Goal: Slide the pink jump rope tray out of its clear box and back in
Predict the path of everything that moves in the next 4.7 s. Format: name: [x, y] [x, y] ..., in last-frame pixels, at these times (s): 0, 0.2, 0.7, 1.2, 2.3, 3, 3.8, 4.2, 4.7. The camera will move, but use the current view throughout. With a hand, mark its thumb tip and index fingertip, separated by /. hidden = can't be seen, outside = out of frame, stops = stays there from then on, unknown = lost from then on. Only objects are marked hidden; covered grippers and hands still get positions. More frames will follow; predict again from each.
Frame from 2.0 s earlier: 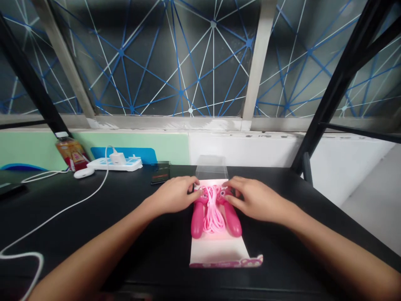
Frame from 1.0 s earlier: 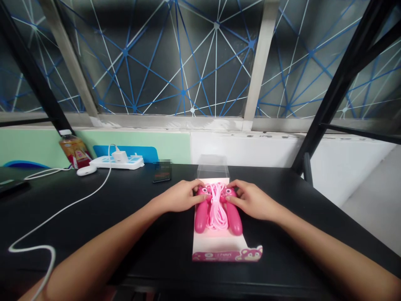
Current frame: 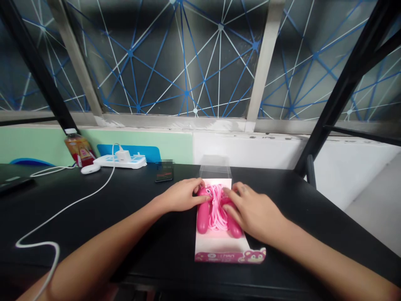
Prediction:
pink jump rope: [217, 208] [215, 208] [216, 206] [218, 209] [218, 202] [221, 183] [218, 179] stops
pink and white cardboard tray: [219, 229] [217, 229] [219, 229] [221, 232] [221, 221] [221, 201] [220, 190] stops
clear plastic box: [216, 167] [216, 167] [216, 167] [216, 167] [216, 171] [222, 181] [219, 184] stops
left hand: [210, 198]/[204, 191] [209, 198]/[204, 191] [209, 197]/[201, 194] [202, 176]/[204, 169] [201, 187]/[210, 183] [205, 189]/[215, 186] [207, 193]/[210, 190] [205, 194]/[208, 191] [208, 195]/[213, 191]
right hand: [225, 208]/[223, 193] [216, 232]/[207, 212] [219, 228]/[206, 213] [221, 234]/[207, 219] [222, 220]/[210, 209] [219, 240]/[213, 225] [234, 200]/[231, 185] [238, 199]/[231, 191] [237, 200]/[230, 198]

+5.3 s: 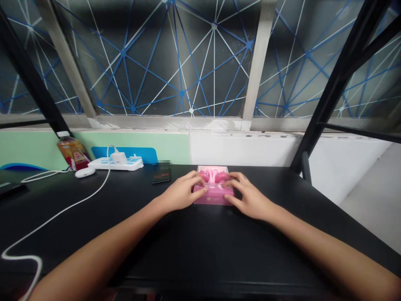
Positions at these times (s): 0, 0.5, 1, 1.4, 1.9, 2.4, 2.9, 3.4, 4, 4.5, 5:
pink jump rope: [213, 176] [212, 177] [215, 178] [215, 180] [217, 181] [227, 194] [224, 197] [227, 189] [223, 193] [224, 193] [220, 195]
pink and white cardboard tray: [213, 188] [214, 189] [216, 191] [215, 192] [218, 199] [228, 219] [227, 222] [229, 203] [224, 215] [226, 217] [222, 217]
clear plastic box: [213, 184] [213, 184] [215, 186] [215, 185] [218, 178] [220, 162] [219, 163] [221, 163] [218, 166] [218, 166] [216, 170]
left hand: [206, 190]/[206, 188] [200, 196]/[208, 189] [207, 194]/[211, 187] [206, 189]/[212, 185] [210, 186]/[213, 179] [214, 165]/[213, 162] [211, 172]/[210, 164] [209, 173]/[207, 173] [216, 186]/[215, 172] [211, 178]/[212, 169] [201, 182]/[210, 176]
right hand: [227, 195]/[222, 187] [229, 194]/[224, 188] [229, 195]/[231, 191] [228, 203]/[227, 187] [227, 228]/[221, 231] [230, 258]/[223, 249] [229, 262]/[214, 248] [247, 219]/[230, 206] [222, 215]/[214, 196] [225, 223]/[212, 209] [229, 210]/[210, 207]

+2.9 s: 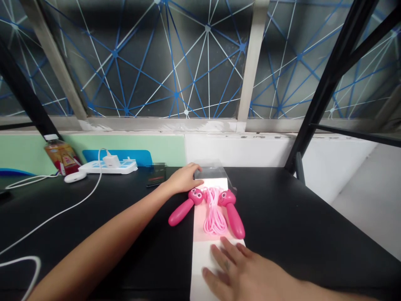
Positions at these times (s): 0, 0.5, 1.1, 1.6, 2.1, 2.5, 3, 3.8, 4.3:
pink jump rope: [214, 211] [216, 205] [212, 208] [213, 209] [210, 210] [209, 204] [206, 192] [206, 188] [205, 187]
pink and white cardboard tray: [217, 239] [217, 222] [213, 233] [216, 234] [212, 232] [209, 226] [207, 206] [208, 197] [208, 196]
clear plastic box: [210, 173] [212, 173] [209, 177] [210, 176] [208, 180] [211, 187] [208, 186] [207, 192] [207, 192]
left hand: [202, 182]/[202, 174] [199, 185]/[198, 184] [206, 198]/[206, 182] [202, 189]/[204, 179] [191, 194]/[201, 187] [191, 197]/[205, 189] [194, 198]/[204, 192] [194, 204]/[199, 196] [191, 208]/[199, 197]
right hand: [217, 286]/[202, 270] [235, 242]/[218, 225] [211, 233]/[204, 211] [214, 240]/[201, 225] [219, 225]/[200, 223] [208, 275]/[200, 249] [219, 245]/[207, 225] [225, 203]/[224, 200] [227, 209]/[223, 200]

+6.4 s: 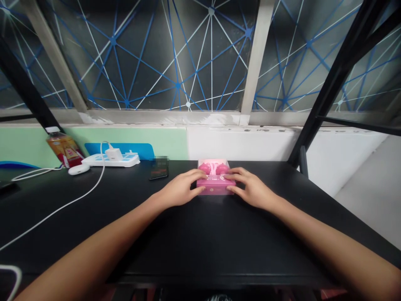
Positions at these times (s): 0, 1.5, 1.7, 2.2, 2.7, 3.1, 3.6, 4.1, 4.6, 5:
pink jump rope: [214, 170] [213, 178] [213, 178] [216, 180] [225, 208] [222, 213] [215, 209] [219, 210] [218, 206] [218, 203]
pink and white cardboard tray: [214, 181] [215, 191] [214, 191] [215, 197] [226, 234] [221, 235] [221, 235] [221, 235] [218, 230] [220, 225]
clear plastic box: [214, 177] [214, 181] [214, 180] [217, 177] [219, 166] [213, 165] stops
left hand: [204, 188]/[210, 179] [203, 189]/[209, 186] [205, 189]/[210, 185] [206, 187]/[210, 183] [210, 173]/[208, 170] [204, 181]/[204, 179] [203, 198]/[199, 192] [203, 200]/[201, 194] [208, 197]/[205, 190] [205, 175]/[207, 167]
right hand: [229, 187]/[223, 178] [231, 217]/[221, 181] [226, 211]/[219, 201] [230, 230]/[231, 236] outside [238, 201]/[234, 194] [228, 197]/[227, 192] [231, 197]/[231, 194] [218, 235]/[208, 215] [224, 230]/[208, 217]

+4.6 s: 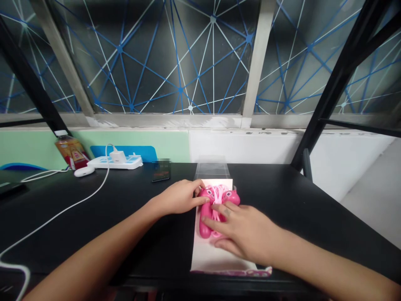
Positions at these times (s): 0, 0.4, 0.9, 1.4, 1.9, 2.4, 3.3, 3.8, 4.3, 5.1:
pink jump rope: [217, 210] [216, 207] [214, 209] [218, 191] [216, 182] [215, 181] [215, 177] stops
pink and white cardboard tray: [217, 232] [219, 228] [217, 231] [218, 213] [218, 199] [216, 194] [217, 188] stops
clear plastic box: [212, 168] [214, 168] [210, 172] [217, 179] [218, 179] [216, 183] stops
left hand: [207, 201]/[205, 194] [205, 180]/[207, 172] [199, 182]/[201, 176] [201, 191]/[212, 187] [200, 190]/[208, 191] [206, 200]/[208, 191] [202, 197]/[206, 192] [200, 196]/[207, 189] [200, 196]/[207, 185] [206, 196]/[208, 187]
right hand: [216, 237]/[207, 218] [222, 232]/[207, 221] [222, 234]/[207, 223] [219, 224]/[210, 212] [219, 237]/[211, 220] [231, 202]/[226, 182] [236, 198]/[233, 192] [231, 205]/[226, 202] [230, 219]/[223, 203] [231, 194]/[224, 188]

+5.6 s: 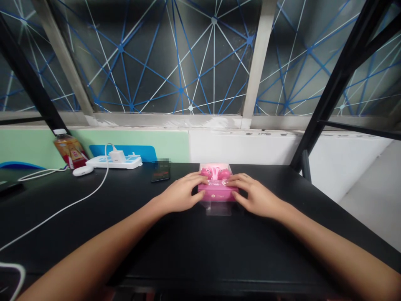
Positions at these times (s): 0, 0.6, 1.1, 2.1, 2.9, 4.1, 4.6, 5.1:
pink jump rope: [216, 174] [215, 176] [214, 184] [227, 217] [220, 213] [220, 199] [221, 192] [220, 181]
pink and white cardboard tray: [216, 186] [216, 188] [215, 197] [230, 242] [224, 238] [225, 222] [222, 219] [220, 195]
clear plastic box: [216, 181] [216, 183] [215, 181] [218, 169] [218, 169] [215, 171] [219, 177] [220, 178]
left hand: [203, 192]/[211, 186] [203, 190]/[211, 188] [206, 191]/[210, 187] [211, 188]/[207, 186] [208, 203]/[202, 198] [201, 185]/[207, 182] [201, 188]/[207, 188] [204, 189]/[209, 189]
right hand: [235, 194]/[225, 187] [233, 196]/[224, 188] [228, 216]/[224, 212] [240, 200]/[234, 193] [232, 201]/[229, 194] [226, 221]/[213, 209] [230, 299]/[213, 256] [234, 230]/[220, 213]

